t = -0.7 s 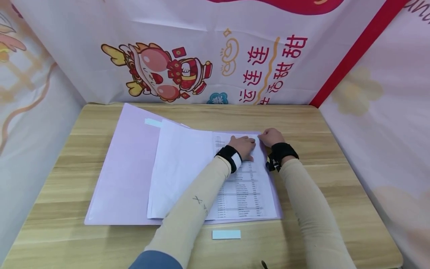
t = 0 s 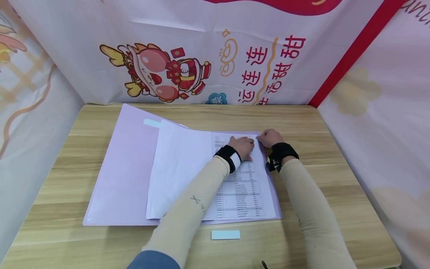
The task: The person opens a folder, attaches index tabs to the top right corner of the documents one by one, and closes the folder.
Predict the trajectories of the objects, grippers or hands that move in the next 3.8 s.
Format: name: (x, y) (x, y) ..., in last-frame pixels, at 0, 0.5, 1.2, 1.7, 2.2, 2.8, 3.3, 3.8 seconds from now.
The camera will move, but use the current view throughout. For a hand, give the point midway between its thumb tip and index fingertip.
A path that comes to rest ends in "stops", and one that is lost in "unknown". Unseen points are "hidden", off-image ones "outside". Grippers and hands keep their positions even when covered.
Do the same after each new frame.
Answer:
left hand: (249, 153) (250, 153) (251, 162) (244, 186) (239, 195) stops
right hand: (257, 139) (259, 139) (265, 143) (268, 169) (270, 183) (268, 185) (267, 185) (262, 183)

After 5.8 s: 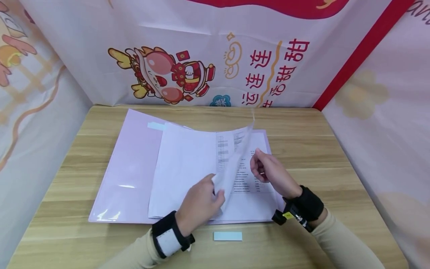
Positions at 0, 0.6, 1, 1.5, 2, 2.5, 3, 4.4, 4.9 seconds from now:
printed document page: (231, 166) (206, 163) (190, 165) (185, 175) stops
light blue index tab: (253, 117) (208, 102) (174, 109) (157, 133) (154, 137) stops
left hand: (218, 186) (195, 185) (171, 189) (157, 197) (162, 203) (168, 209) (167, 209) (165, 199) (166, 192)
right hand: (250, 159) (224, 154) (205, 155) (191, 163) (186, 167) (186, 168) (198, 169) (197, 168) (203, 165)

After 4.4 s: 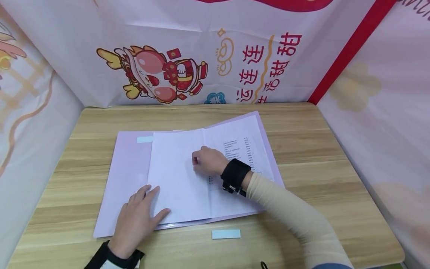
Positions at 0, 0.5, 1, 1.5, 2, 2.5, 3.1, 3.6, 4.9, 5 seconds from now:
pad of light blue index tabs: (226, 234) (226, 234) (226, 234) (226, 234) (226, 234) (226, 235) (226, 234) (228, 236) (233, 189) (232, 189)
left hand: (161, 200) (161, 193) (181, 190) (199, 199) (209, 204) (208, 205) (209, 205) (209, 205) (218, 185) (218, 186)
right hand: (192, 167) (198, 164) (212, 179) (233, 212) (233, 234) (233, 238) (235, 237) (236, 238) (243, 193) (242, 192)

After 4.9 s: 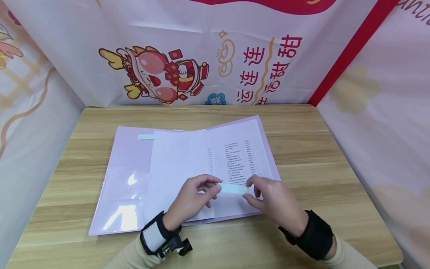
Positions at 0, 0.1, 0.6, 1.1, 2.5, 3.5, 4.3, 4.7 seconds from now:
left hand: (219, 185) (218, 186) (215, 185) (215, 186) (220, 181) (227, 193) stops
right hand: (243, 193) (242, 193) (231, 184) (230, 185) (231, 186) (228, 186) (234, 185) (237, 183)

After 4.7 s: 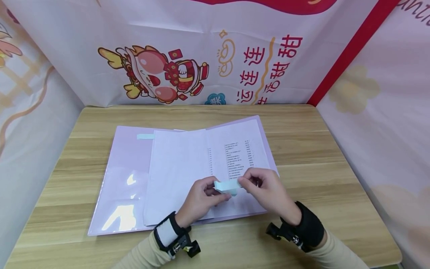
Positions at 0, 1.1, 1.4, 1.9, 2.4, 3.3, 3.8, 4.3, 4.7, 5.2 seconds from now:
pad of light blue index tabs: (226, 191) (223, 192) (226, 204) (232, 221) (229, 227) (230, 232) (224, 232) stops
light blue index tab: (228, 184) (238, 180) (239, 178) (237, 181) (234, 181) (235, 181) (249, 166) (262, 143) (266, 127) (262, 125)
left hand: (225, 193) (226, 194) (230, 205) (232, 222) (226, 229) (224, 233) (225, 201) (226, 145) (239, 141) (243, 149)
right hand: (237, 184) (249, 178) (249, 177) (246, 178) (244, 180) (245, 179) (258, 164) (269, 142) (271, 128) (266, 126)

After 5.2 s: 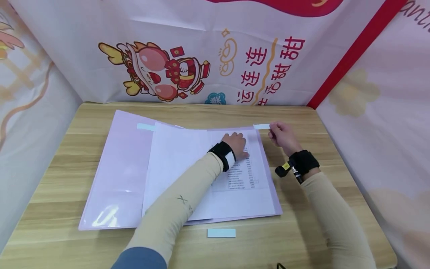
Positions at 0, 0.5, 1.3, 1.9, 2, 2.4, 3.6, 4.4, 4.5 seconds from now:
light blue index tab: (262, 126) (255, 135) (257, 135) (256, 136) (256, 135) (255, 135) (252, 136) stops
right hand: (266, 127) (262, 133) (261, 133) (260, 134) (260, 134) (260, 134) (252, 137) stops

